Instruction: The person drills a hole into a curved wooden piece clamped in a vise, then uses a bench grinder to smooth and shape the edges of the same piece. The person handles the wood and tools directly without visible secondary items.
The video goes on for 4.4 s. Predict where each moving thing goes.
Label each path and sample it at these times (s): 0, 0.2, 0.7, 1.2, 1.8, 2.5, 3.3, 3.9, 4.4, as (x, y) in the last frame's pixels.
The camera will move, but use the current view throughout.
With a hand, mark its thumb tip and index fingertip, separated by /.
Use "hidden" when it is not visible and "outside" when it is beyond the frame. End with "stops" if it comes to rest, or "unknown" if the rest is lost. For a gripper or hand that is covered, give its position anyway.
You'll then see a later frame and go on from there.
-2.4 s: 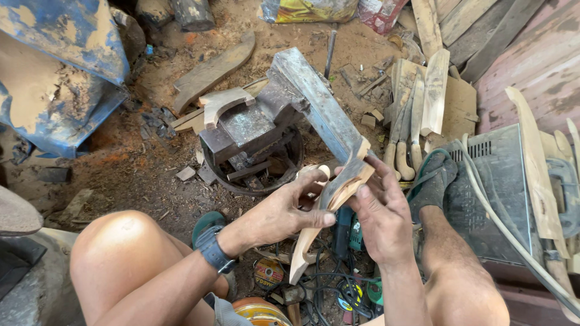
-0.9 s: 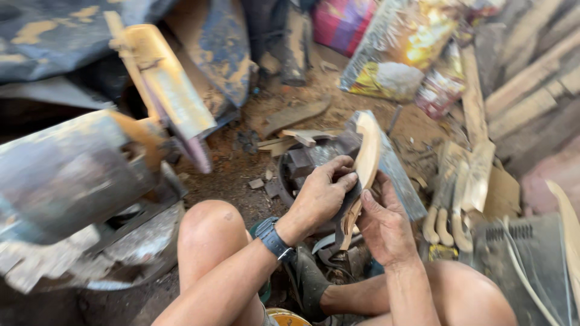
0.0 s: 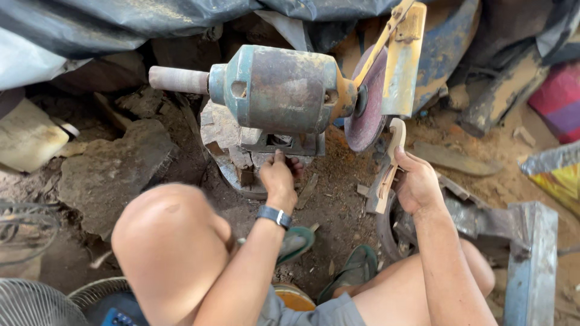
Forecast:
curved wooden piece: (390, 168) (393, 182) (387, 188) (380, 190) (385, 186) (384, 196) (384, 179) (378, 183) (378, 184)
left hand: (280, 149)/(290, 153) (285, 140)/(294, 147) (290, 141)/(287, 159) (380, 222)/(356, 200) (389, 215)/(383, 205) (383, 242)/(376, 217) (393, 213)/(388, 199) (391, 208)/(386, 199) (392, 204)/(384, 193)
right hand: (400, 147)/(388, 151) (402, 167)/(391, 164) (397, 177)/(387, 174) (393, 177)/(383, 174) (398, 162)/(392, 154) (400, 176)/(393, 163) (395, 160)/(386, 150) (386, 158)/(378, 145) (386, 157)/(376, 149)

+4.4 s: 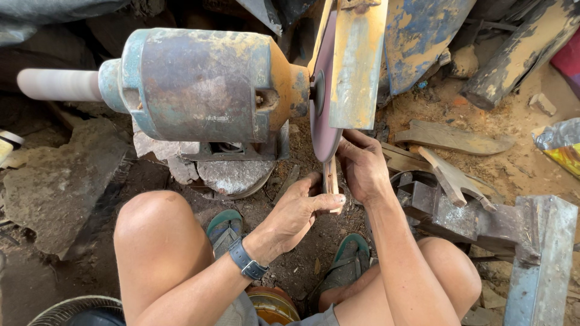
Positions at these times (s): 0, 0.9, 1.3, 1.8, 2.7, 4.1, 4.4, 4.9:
curved wooden piece: (331, 172) (324, 176) (339, 182) (336, 167) (329, 170) (328, 174) (327, 177) (345, 193)
left hand: (340, 199)/(338, 182) (334, 215)/(333, 199) (345, 244)/(312, 200) (348, 205)/(344, 192) (338, 190)/(338, 179) (337, 198)/(337, 185) (336, 212)/(335, 197) (351, 262)/(330, 220)
right hand: (341, 138)/(331, 127) (331, 152)/(324, 139) (354, 171)/(349, 145) (347, 142)/(340, 119) (339, 134)/(331, 127) (335, 145)/(330, 132) (332, 158)/(326, 145) (356, 180)/(353, 153)

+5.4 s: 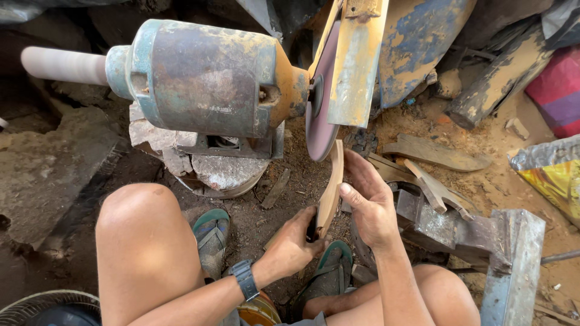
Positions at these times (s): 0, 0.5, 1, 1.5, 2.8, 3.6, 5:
curved wooden piece: (332, 190) (321, 189) (319, 186) (319, 186) (319, 181) (322, 174) (318, 185)
left hand: (325, 241)/(317, 207) (323, 243)/(321, 215) (321, 238)/(321, 215) (323, 229)/(323, 212) (328, 223)/(312, 197) (331, 195)/(325, 181) (329, 221)/(323, 201)
right hand: (341, 187)/(348, 152) (327, 185)/(329, 152) (326, 171)/(325, 144) (328, 152)/(327, 136) (325, 157)/(327, 131) (331, 139)/(328, 132) (324, 158)/(326, 136)

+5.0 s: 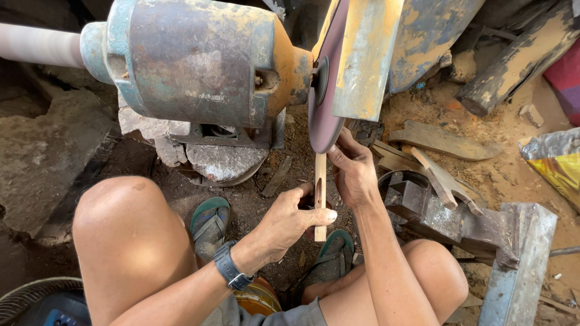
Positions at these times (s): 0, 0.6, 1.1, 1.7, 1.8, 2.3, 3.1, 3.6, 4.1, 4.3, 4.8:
curved wooden piece: (321, 176) (334, 194) (339, 177) (329, 161) (326, 161) (325, 162) (322, 173) (318, 195) (323, 210) (334, 205) (323, 203)
left hand: (331, 214)/(326, 193) (343, 246)/(341, 226) (340, 225)/(316, 191) (338, 181)/(335, 178) (336, 177)/(334, 175) (333, 169)/(335, 168) (332, 203)/(326, 191) (329, 231)/(318, 210) (331, 258)/(315, 224) (330, 264)/(322, 232) (329, 257)/(327, 231)
right hand: (327, 148)/(330, 123) (352, 170)/(357, 136) (359, 164)/(357, 135) (344, 132)/(339, 116) (341, 129)/(334, 117) (336, 127)/(328, 119) (330, 158)/(325, 133) (324, 190)/(323, 157) (333, 216)/(330, 178) (346, 204)/(349, 165) (329, 197)/(334, 157)

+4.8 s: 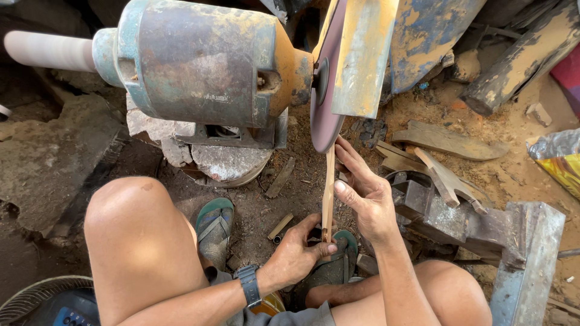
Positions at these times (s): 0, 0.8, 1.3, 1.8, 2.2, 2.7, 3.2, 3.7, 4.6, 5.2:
curved wooden piece: (329, 194) (329, 188) (330, 186) (330, 189) (330, 184) (328, 179) (327, 166) (329, 161) (327, 166) (331, 194)
left hand: (335, 247)/(333, 223) (341, 239)/(333, 213) (342, 231)/(329, 207) (341, 242)/(338, 220) (342, 235)/(332, 209) (340, 218)/(326, 194) (336, 191)/(335, 186) (338, 172)/(338, 171) (337, 193)/(336, 190) (345, 243)/(329, 218)
right hand: (335, 186)/(340, 148) (332, 165)/(339, 130) (335, 153)/(338, 125) (334, 172)/(338, 132) (333, 158)/(337, 124) (336, 137)/(339, 116) (340, 121)/(339, 108) (353, 92)/(345, 88) (336, 121)/(333, 113) (335, 155)/(338, 128)

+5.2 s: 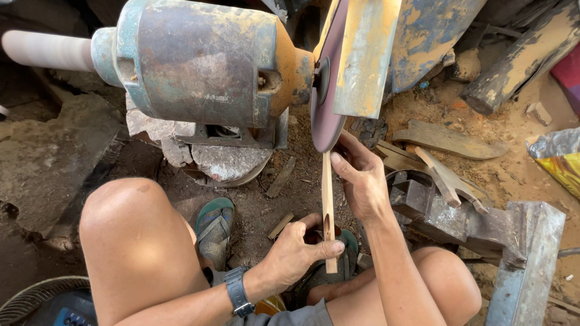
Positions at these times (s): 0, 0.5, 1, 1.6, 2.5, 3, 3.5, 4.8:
curved wooden piece: (327, 197) (354, 193) (353, 193) (355, 184) (365, 166) (361, 149) (364, 141) (331, 159)
left hand: (341, 247)/(326, 221) (327, 242)/(314, 211) (329, 234)/(313, 202) (323, 221)/(315, 193) (332, 212)/(337, 199) (346, 219)/(343, 187) (347, 211)/(346, 188) (333, 165)/(331, 166)
right hand: (330, 159)/(335, 131) (366, 188)/(364, 172) (369, 189)/(364, 181) (379, 173)/(364, 164) (373, 168)/(368, 148) (379, 151)/(378, 128) (380, 142)/(378, 119) (358, 104)/(358, 92)

